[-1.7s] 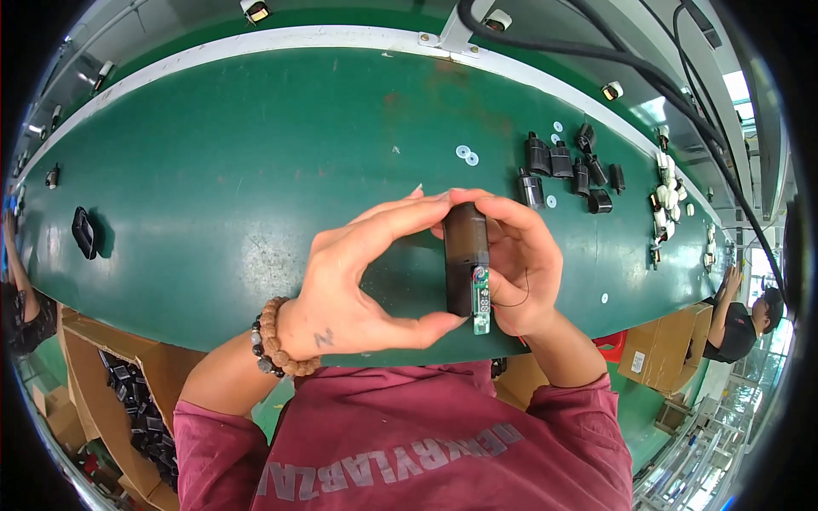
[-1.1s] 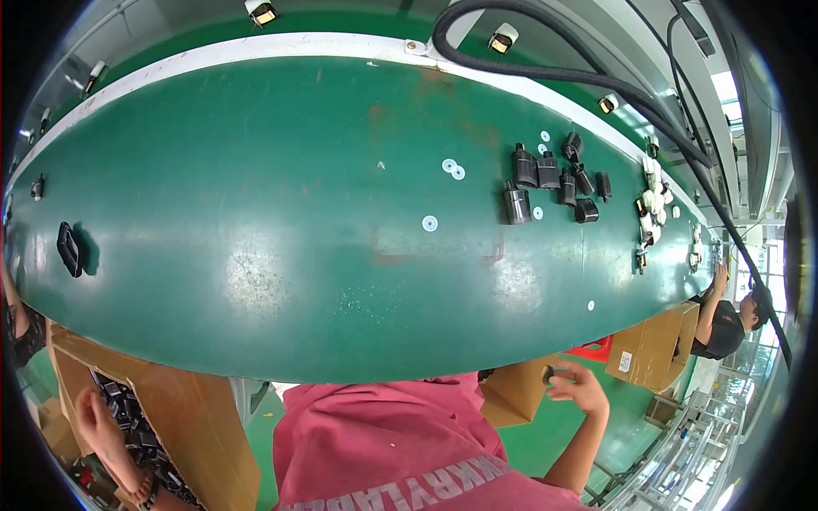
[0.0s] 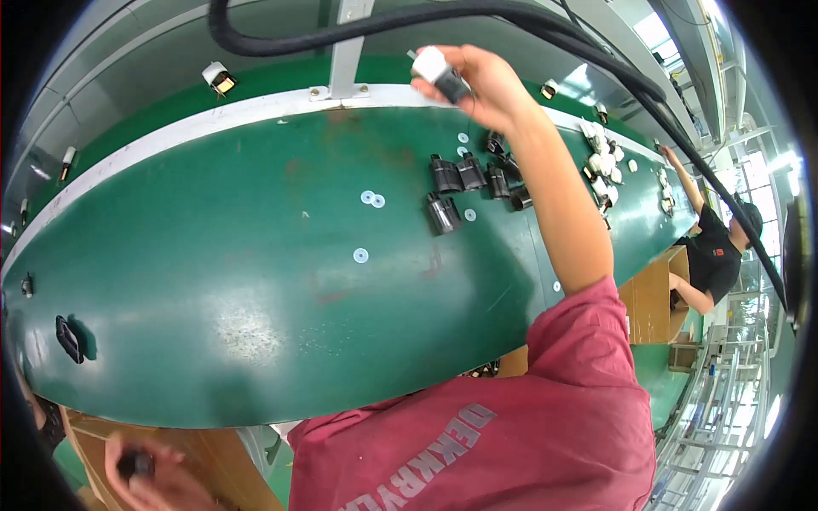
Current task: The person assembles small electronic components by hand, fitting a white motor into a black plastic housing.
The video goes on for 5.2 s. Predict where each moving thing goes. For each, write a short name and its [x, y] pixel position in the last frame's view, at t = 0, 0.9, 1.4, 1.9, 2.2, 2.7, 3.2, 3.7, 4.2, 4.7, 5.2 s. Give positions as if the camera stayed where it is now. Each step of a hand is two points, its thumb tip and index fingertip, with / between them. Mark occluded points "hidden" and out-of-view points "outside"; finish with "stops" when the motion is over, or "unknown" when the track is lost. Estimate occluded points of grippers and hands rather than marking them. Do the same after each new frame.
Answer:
black plastic housing: [134, 464] [327, 251] [339, 281] [359, 296] [364, 298] [353, 285] [357, 290] [380, 316] stops
white motor on black base: [441, 74] [389, 262] [402, 283] [408, 291] [409, 286] [383, 266] [377, 269] hidden hidden hidden hidden
left hand: [123, 460]/[112, 433] [330, 276]/[323, 216] [310, 266]/[351, 271] [351, 283]/[357, 302] [360, 282]/[360, 306] [366, 319]/[353, 258] [371, 327]/[352, 253] [398, 350]/[366, 277] [400, 347]/[371, 275] [399, 346]/[366, 274] [388, 334]/[368, 273]
right hand: [447, 57]/[424, 60] [408, 282]/[399, 231] [416, 299]/[398, 267] [408, 305]/[405, 275] [406, 304]/[405, 264] [407, 280]/[402, 241] [412, 274]/[393, 235] [391, 281]/[351, 264] stops

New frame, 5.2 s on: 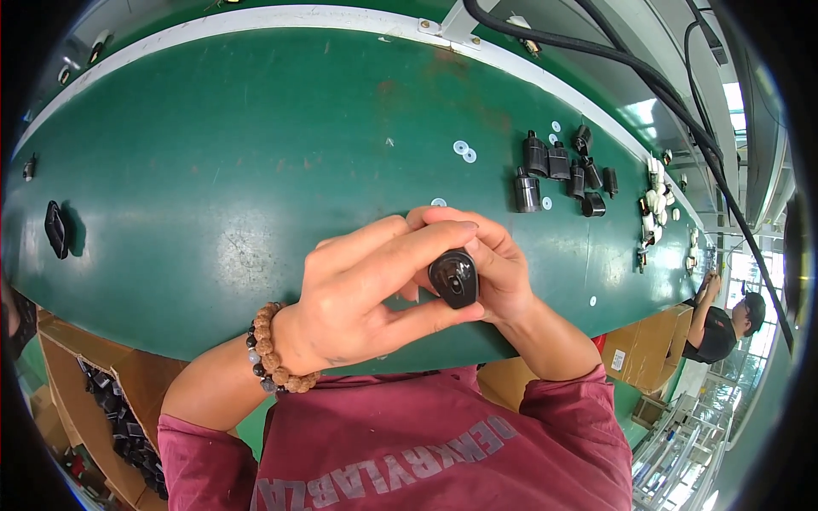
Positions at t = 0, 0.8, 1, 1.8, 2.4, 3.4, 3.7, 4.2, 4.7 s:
black plastic housing: [454, 277] [446, 253] [476, 224] [468, 232] [469, 248] [462, 250] [462, 280] [551, 395] hidden
white motor on black base: hidden [503, 259] [469, 281] [462, 278] [467, 297] [439, 212] [442, 238] [543, 377] hidden
left hand: [457, 303]/[472, 229] [438, 277]/[459, 218] [441, 308]/[467, 229] [440, 308]/[452, 253] [453, 336]/[457, 224] [411, 216]/[415, 185] [429, 270]/[440, 209] [125, 355]/[113, 306] [120, 379]/[118, 373]
right hand: [472, 239]/[425, 210] [494, 271]/[451, 193] [471, 281]/[483, 196] [470, 266]/[465, 209] [463, 280]/[473, 212] [434, 270]/[458, 210] [435, 288]/[451, 258] [549, 390]/[551, 377] [594, 180]/[578, 184]

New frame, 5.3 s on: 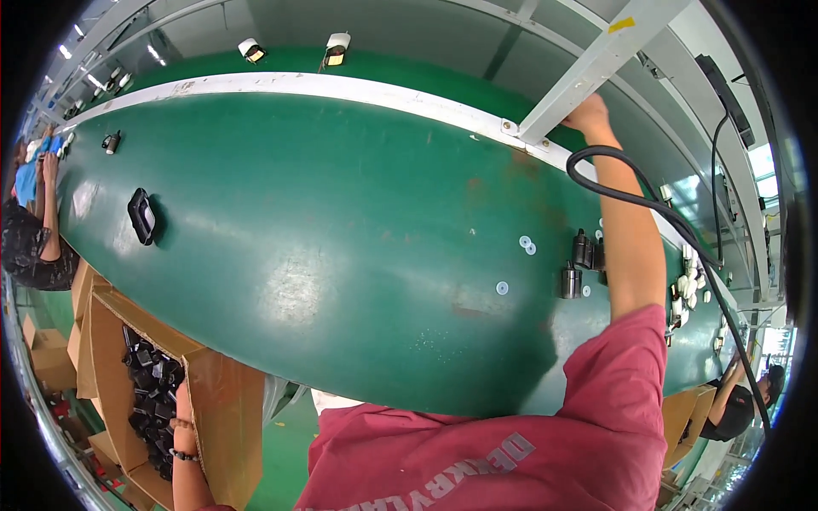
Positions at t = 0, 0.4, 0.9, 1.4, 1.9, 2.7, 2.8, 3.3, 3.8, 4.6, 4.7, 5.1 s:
black plastic housing: hidden [184, 337] [508, 293] [496, 300] [494, 288] [503, 315] [503, 318] [516, 314] [516, 314] [520, 320] [521, 320] [511, 334]
white motor on black base: [594, 196] [620, 283] [563, 334] [568, 330] [571, 321] [559, 327] [558, 329] [548, 302] [561, 311] [565, 315] [566, 315] hidden
left hand: [191, 359]/[199, 355] [200, 345]/[167, 288] [491, 314]/[513, 277] [481, 312]/[499, 286] [490, 307]/[498, 265] [498, 337]/[508, 297] [498, 341]/[508, 302] [499, 349]/[520, 289] [493, 343]/[518, 289] [495, 352]/[519, 297] [498, 354]/[522, 299] [514, 367]/[525, 303]
right hand: [580, 107]/[594, 102] [607, 281]/[607, 243] [537, 354]/[535, 303] [544, 342]/[544, 307] [546, 328]/[557, 304] [534, 331]/[548, 308] [533, 336]/[544, 311] [547, 310]/[543, 274] [553, 317]/[554, 285] [551, 315]/[550, 288] [551, 315]/[551, 288] [522, 309]/[495, 288]

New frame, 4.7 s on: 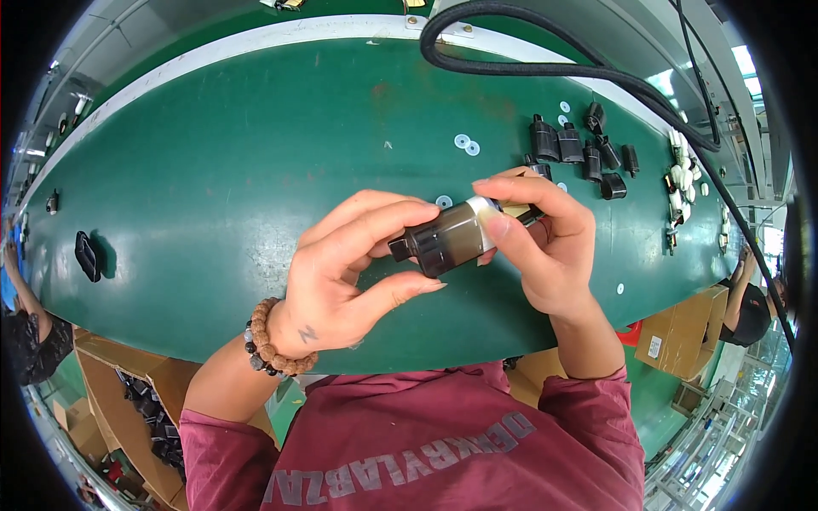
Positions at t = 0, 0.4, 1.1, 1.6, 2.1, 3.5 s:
black plastic housing: [445, 239] [438, 260] [441, 267] [441, 259] [406, 241] [460, 202]
white motor on black base: [496, 217] hidden hidden hidden [464, 231] [446, 254]
left hand: [431, 290]/[433, 211] [455, 302]/[431, 216] [452, 301]/[433, 222] [446, 289]/[427, 213] [425, 264]/[428, 216] [425, 276]/[434, 234]
right hand: [487, 222]/[475, 187] [448, 223]/[405, 207] [456, 223]/[425, 211] [463, 217]/[418, 212] [464, 256]/[500, 158] [451, 250]/[467, 172]

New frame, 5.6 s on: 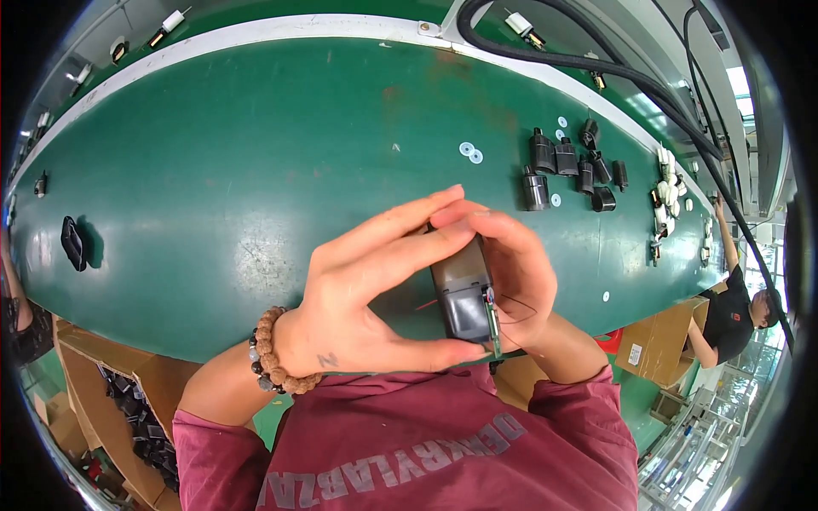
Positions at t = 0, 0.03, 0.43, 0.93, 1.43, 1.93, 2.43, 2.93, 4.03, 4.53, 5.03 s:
black plastic housing: [459, 266] [461, 269] [465, 284] [472, 277] [589, 375] hidden hidden hidden hidden hidden hidden
white motor on black base: [468, 313] [469, 316] [471, 337] [476, 334] [600, 389] hidden hidden hidden hidden hidden hidden
black plastic housing: hidden hidden hidden hidden hidden hidden hidden hidden [427, 220] [432, 245] [441, 243]
white motor on black base: [521, 27] [521, 27] [521, 27] [521, 27] [521, 27] [521, 27] [561, 80] [593, 140] [531, 260] [530, 261] [523, 243]
left hand: [456, 342]/[471, 230] [455, 348]/[473, 231] [464, 369]/[476, 208] [467, 365]/[466, 210] [225, 407]/[155, 210] [113, 402]/[110, 392] [175, 421]/[176, 408] [166, 383]/[158, 371] [414, 241]/[426, 175] [415, 277]/[437, 210] [431, 278]/[457, 219]
right hand: [458, 301]/[471, 212] [459, 303]/[472, 216] [480, 332]/[496, 224] [488, 333]/[500, 227] [593, 385]/[592, 351] [637, 261]/[634, 256] [578, 61]/[584, 50] [618, 132]/[573, 89] [508, 275]/[509, 230] [498, 285]/[510, 242] [491, 259]/[500, 223]

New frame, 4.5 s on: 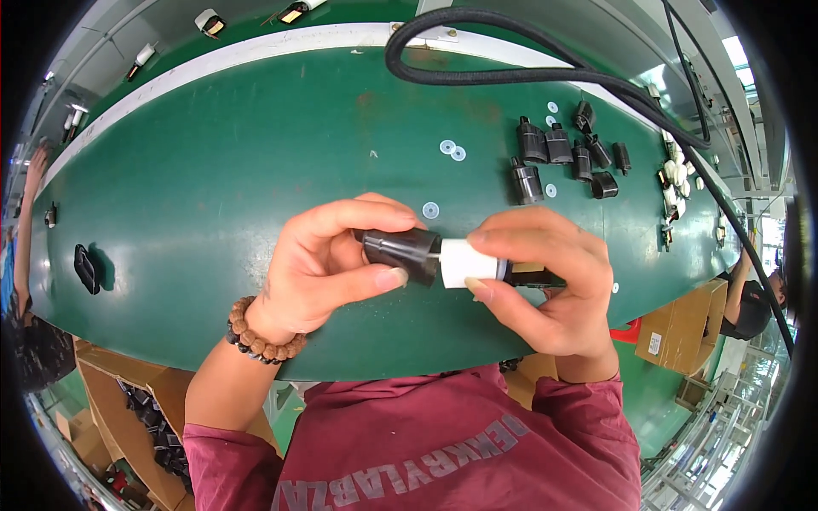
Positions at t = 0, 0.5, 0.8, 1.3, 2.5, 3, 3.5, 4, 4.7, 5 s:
black plastic housing: [403, 253] [415, 249] [433, 257] [440, 267] [434, 264] [415, 240] [447, 234] [454, 228] [445, 236] [452, 250]
white motor on black base: [492, 266] [488, 245] [484, 233] hidden hidden [451, 209] [460, 269] [436, 291] [440, 286] [442, 297]
left hand: [389, 286]/[403, 217] [410, 285]/[428, 224] [431, 313]/[430, 223] [444, 299]/[420, 225] [440, 295]/[413, 226] [426, 279]/[416, 219] [422, 277]/[426, 235] [433, 318]/[436, 256] [431, 313]/[433, 228] [432, 325]/[441, 239]
right hand: [478, 289]/[483, 244] [472, 261]/[475, 224] [479, 253]/[478, 198] [457, 221]/[431, 203] [449, 229]/[418, 224] [459, 240]/[450, 224] [455, 278]/[435, 195] [447, 279]/[450, 194] [456, 265]/[441, 197] [459, 271]/[444, 210]

